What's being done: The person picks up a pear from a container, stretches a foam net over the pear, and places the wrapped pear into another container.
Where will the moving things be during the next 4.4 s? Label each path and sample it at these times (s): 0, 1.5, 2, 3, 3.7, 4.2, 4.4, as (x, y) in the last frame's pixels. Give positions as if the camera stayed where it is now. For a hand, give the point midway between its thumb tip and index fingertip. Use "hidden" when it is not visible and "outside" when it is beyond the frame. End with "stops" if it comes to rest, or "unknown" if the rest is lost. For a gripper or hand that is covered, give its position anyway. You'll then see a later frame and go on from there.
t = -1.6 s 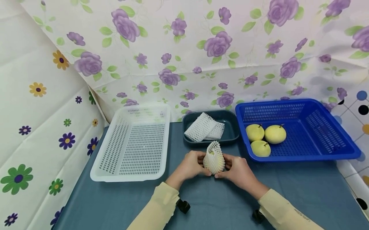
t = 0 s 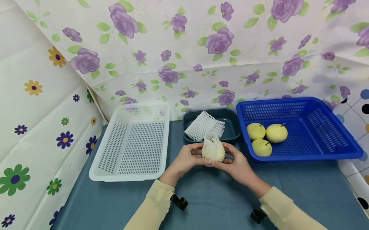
yellow pear in white foam net: (213, 149) (216, 141) (213, 140) (214, 137) (212, 141) (209, 141) (206, 142)
left hand: (207, 151) (206, 139) (203, 136) (203, 136) (210, 144) (208, 146) (208, 146)
right hand: (213, 151) (218, 143) (220, 144) (218, 140) (216, 143) (211, 144) (209, 145)

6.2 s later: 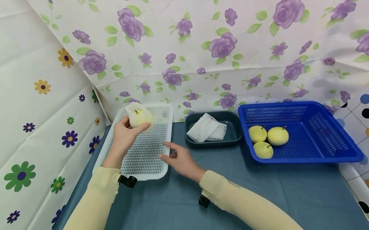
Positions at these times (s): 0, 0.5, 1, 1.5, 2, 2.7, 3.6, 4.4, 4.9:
yellow pear in white foam net: (140, 117) (140, 118) (141, 119) (145, 116) (152, 118) (158, 119) (160, 120) stops
left hand: (143, 119) (142, 120) (142, 120) (146, 119) (152, 120) (157, 122) (161, 124) (156, 121) (152, 122)

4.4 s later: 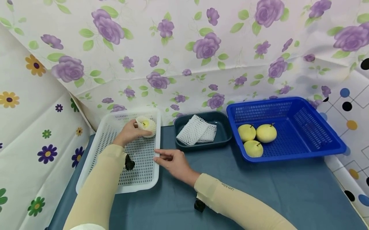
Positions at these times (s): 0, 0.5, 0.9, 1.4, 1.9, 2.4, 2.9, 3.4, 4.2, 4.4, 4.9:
left hand: (144, 126) (139, 127) (134, 123) (149, 111) (177, 127) (195, 148) (200, 148) (212, 148) (233, 139) (236, 139) (237, 140)
right hand: (153, 153) (154, 153) (161, 148) (175, 138) (193, 140) (204, 153) (241, 120) (271, 114) (265, 124) (263, 126) (263, 130)

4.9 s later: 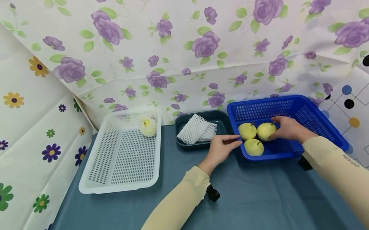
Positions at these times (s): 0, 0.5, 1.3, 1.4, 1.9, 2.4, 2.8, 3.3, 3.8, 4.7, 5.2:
yellow pear: (266, 132) (266, 132) (264, 133) (264, 133) (266, 132) (269, 117) (257, 117) (235, 129) (222, 140) (211, 153) (209, 161)
left hand: (237, 139) (236, 139) (236, 139) (236, 139) (236, 138) (236, 139) (233, 137) (213, 132) (207, 139) (204, 151) (204, 160)
right hand: (263, 128) (260, 131) (259, 134) (259, 134) (260, 132) (262, 116) (251, 115) (229, 127) (216, 138) (207, 151) (204, 160)

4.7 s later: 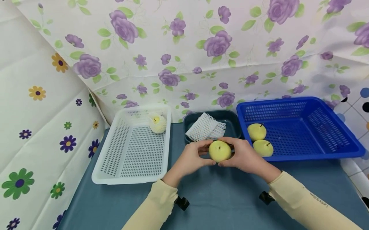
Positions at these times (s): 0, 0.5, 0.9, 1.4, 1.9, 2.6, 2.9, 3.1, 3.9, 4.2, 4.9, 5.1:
yellow pear: (220, 151) (217, 160) stops
left hand: (213, 150) (212, 158) (212, 159) (211, 159) (211, 160) (197, 145) (188, 136) (186, 134) (186, 133) (188, 134) stops
right hand: (215, 150) (212, 158) (212, 158) (212, 159) (212, 159) (216, 147) (217, 136) (216, 128) (199, 125) (199, 129) (202, 134) (203, 133)

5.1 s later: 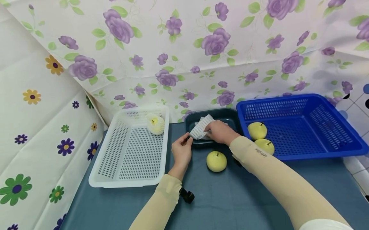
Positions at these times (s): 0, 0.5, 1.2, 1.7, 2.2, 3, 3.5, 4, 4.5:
white foam net: (202, 127) (201, 124) (203, 122) (207, 124) (214, 124) (220, 127) (222, 134) (222, 148) (224, 147)
left hand: (188, 134) (188, 134) (187, 134) (188, 133) (191, 128) (202, 131) (202, 130) (211, 136) (208, 136)
right hand: (202, 133) (203, 127) (207, 123) (210, 125) (218, 130) (219, 134) (231, 128) unknown

